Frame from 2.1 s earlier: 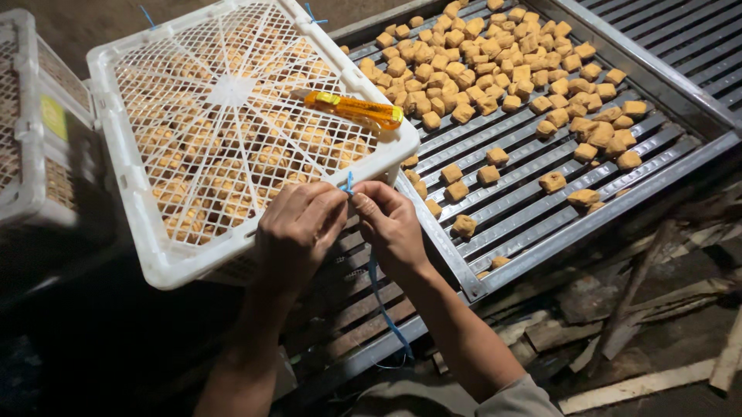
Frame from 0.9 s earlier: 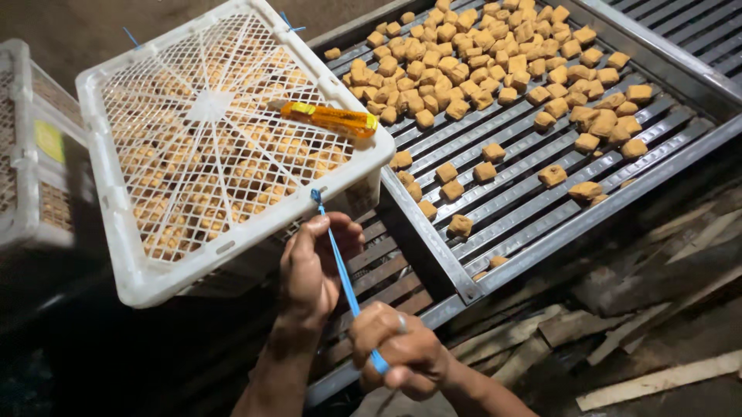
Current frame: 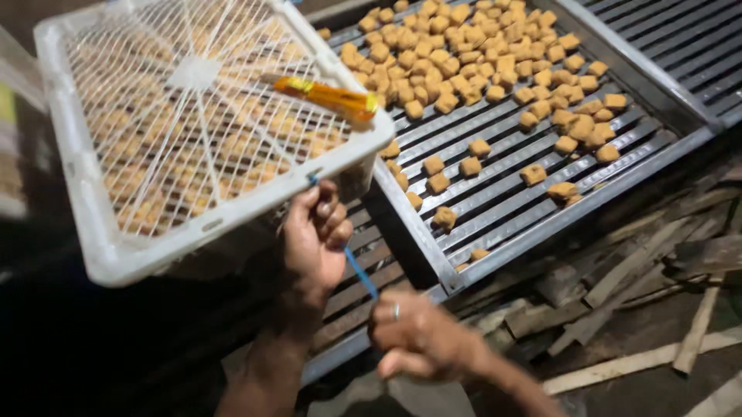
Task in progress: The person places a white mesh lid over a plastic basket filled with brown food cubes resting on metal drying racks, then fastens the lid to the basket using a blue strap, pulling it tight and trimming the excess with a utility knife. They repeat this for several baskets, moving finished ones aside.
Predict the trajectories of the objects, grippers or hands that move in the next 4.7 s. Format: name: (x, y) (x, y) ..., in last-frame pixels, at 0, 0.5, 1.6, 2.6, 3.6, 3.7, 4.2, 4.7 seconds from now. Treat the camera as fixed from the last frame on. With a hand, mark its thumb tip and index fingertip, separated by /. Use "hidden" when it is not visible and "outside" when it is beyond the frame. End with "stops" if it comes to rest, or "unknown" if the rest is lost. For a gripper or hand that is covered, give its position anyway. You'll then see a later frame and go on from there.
white lidded basket of food cubes: (203, 104) (203, 104) (203, 104) (287, 105) (224, 96) stops
orange utility knife: (325, 95) (312, 79) (382, 197) (491, 95) (313, 83) (323, 81) (338, 83) (338, 83)
blue plastic strap: (361, 275) (391, 254) (304, 357) (233, 183) (289, 217) (283, 209) (334, 240) (401, 234)
left hand: (314, 192)/(326, 193) (331, 181)/(340, 191) (299, 268)/(313, 279) (259, 174)/(263, 170) (312, 212)/(317, 217) (294, 207)/(306, 204) (301, 216)/(327, 179) (296, 147)/(319, 147)
right hand: (377, 369)/(399, 348) (337, 76)/(324, 59) (393, 214)/(379, 193) (468, 113)/(453, 122) (333, 88)/(297, 40) (330, 98)/(324, 56) (346, 196)/(335, 191) (340, 128)/(336, 123)

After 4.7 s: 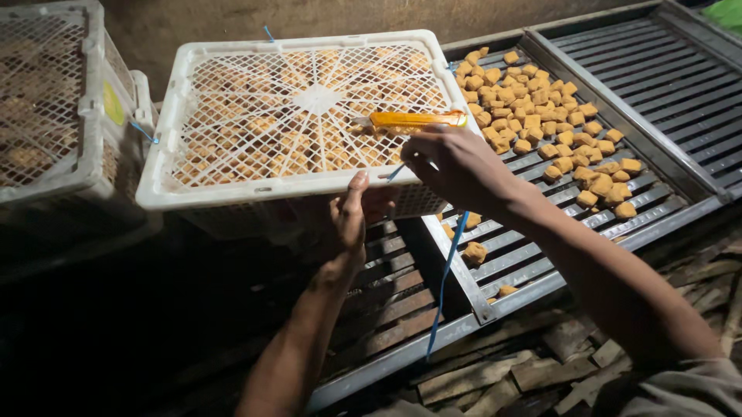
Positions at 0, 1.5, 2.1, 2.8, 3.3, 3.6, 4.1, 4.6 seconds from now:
blue plastic strap: (449, 261) (432, 304) (369, 184) (416, 311) (405, 325) (394, 311) (411, 325) (419, 334)
left hand: (359, 173)/(374, 176) (366, 201)/(359, 193) (354, 194)/(360, 177) (377, 200)/(377, 196) (359, 192)/(385, 178) (354, 191)/(374, 175) (361, 194)/(364, 181) (368, 190)/(368, 177)
right hand: (411, 160)/(407, 155) (368, 211)/(363, 193) (372, 202)/(384, 181) (389, 205)/(382, 206) (379, 219)/(375, 209) (377, 219)/(374, 205) (368, 201)/(364, 184) (372, 199)/(381, 179)

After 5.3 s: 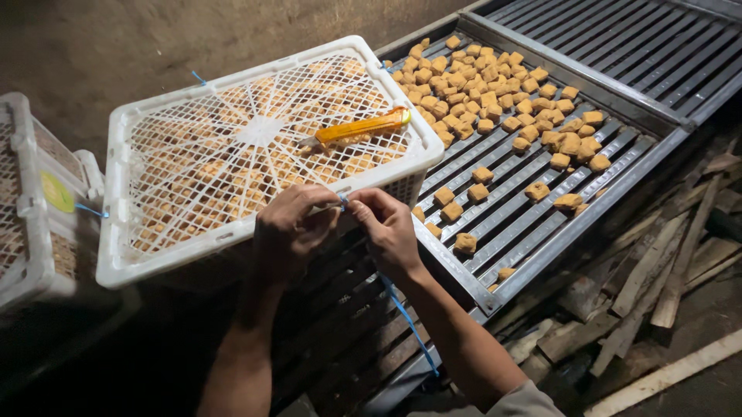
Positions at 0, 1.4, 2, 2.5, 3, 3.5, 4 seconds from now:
orange utility knife: (359, 127) (359, 127) (359, 127) (334, 124) (378, 206) (410, 142) (438, 87)
blue plastic strap: (400, 307) (362, 268) (364, 283) (382, 281) (371, 311) (382, 317) (328, 342)
left hand: (335, 214)/(331, 199) (328, 203)/(343, 200) (325, 199)/(335, 199) (329, 187)/(338, 190) (329, 239)/(340, 239) (347, 249)/(356, 254) (299, 252)/(266, 257)
right hand: (349, 206)/(344, 203) (388, 354)/(397, 356) outside/(404, 381) (357, 124)/(340, 108) (401, 223)/(387, 192) (390, 223)/(363, 205) (447, 113)/(448, 104)

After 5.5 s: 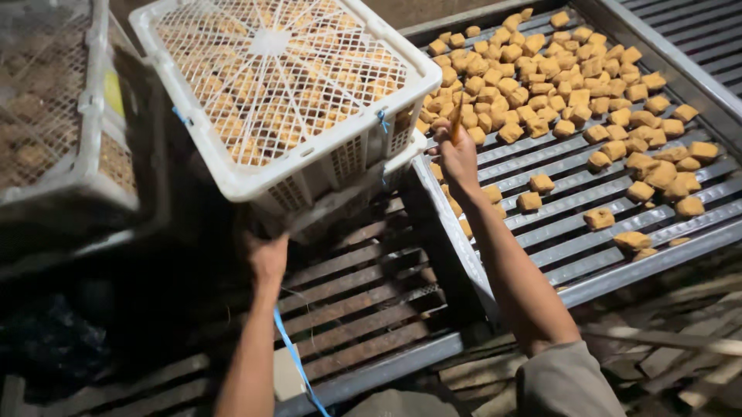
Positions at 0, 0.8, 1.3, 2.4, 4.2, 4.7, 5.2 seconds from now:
white lidded basket of food cubes: (282, 87) (295, 70) stops
white lidded basket of food cubes: (52, 110) (52, 110) (52, 110) outside (156, 335) (231, 337) (416, 263)
orange utility knife: (456, 119) (426, 147) (426, 123) (341, 225) (253, 313) (421, 373) (606, 339)
blue plastic strap: (292, 353) (301, 338) (281, 379) (106, 337) hidden hidden (273, 177)
left hand: (289, 217)/(261, 204) (260, 221)/(242, 202) (247, 183)/(249, 169) outside unknown
right hand: (440, 125)/(431, 122) (420, 149)/(413, 145) (411, 118)/(409, 116) (330, 246)/(320, 240) (225, 369)/(235, 344) outside/(383, 384) (571, 363)/(562, 346)

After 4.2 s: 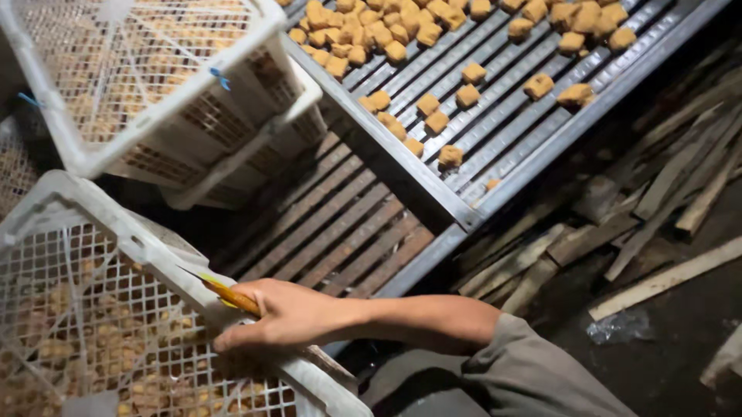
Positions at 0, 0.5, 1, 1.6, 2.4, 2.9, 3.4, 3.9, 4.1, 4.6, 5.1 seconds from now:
white lidded basket of food cubes: (116, 342) (199, 320) (365, 190) (417, 157) stops
orange utility knife: (230, 295) (393, 281) (563, 188) (588, 120) (498, 174) stops
blue plastic strap: hidden hidden (207, 168) (255, 134) outside (506, 355) (489, 325) (493, 334) (479, 345) (484, 361) (474, 337)
right hand: (217, 350)/(224, 328) (392, 334)/(362, 304) (536, 221)/(527, 211) (554, 150)/(580, 130) outside/(445, 403) (535, 374)/(534, 358) (514, 348)/(504, 318) (515, 363)/(511, 340) (492, 370)/(490, 359) (484, 358)/(482, 350) (475, 362)/(476, 353)

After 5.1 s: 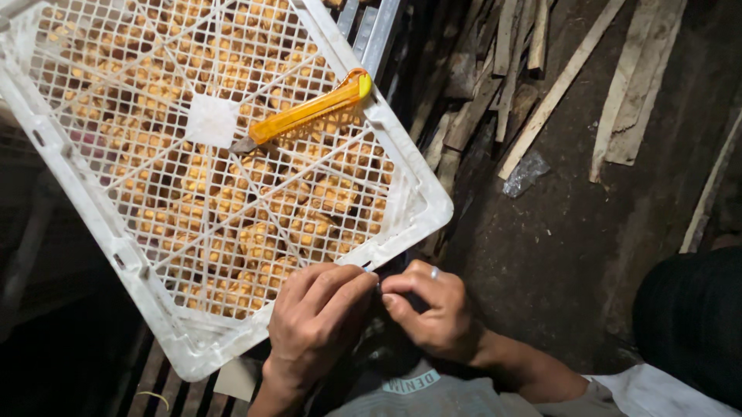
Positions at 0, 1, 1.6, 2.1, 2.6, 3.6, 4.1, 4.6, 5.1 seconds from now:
blue plastic strap: (373, 276) hidden (362, 286) (364, 275) (360, 261) (380, 228) (389, 215) (406, 245) (413, 306)
left hand: (365, 294)/(367, 273) (367, 310)/(368, 282) (360, 318)/(366, 298) (344, 269)/(343, 257) (355, 269)/(347, 256) (376, 254)/(367, 249) (387, 263)/(376, 259) (379, 234)/(396, 231) (375, 254)/(389, 257)
right hand: (388, 294)/(386, 285) (392, 295)/(381, 289) (384, 294)/(372, 289) (372, 278)/(372, 276) (370, 273)/(381, 267) (415, 206)/(410, 205) (416, 223)/(417, 224) (415, 254)/(419, 252) (457, 392)/(461, 348)

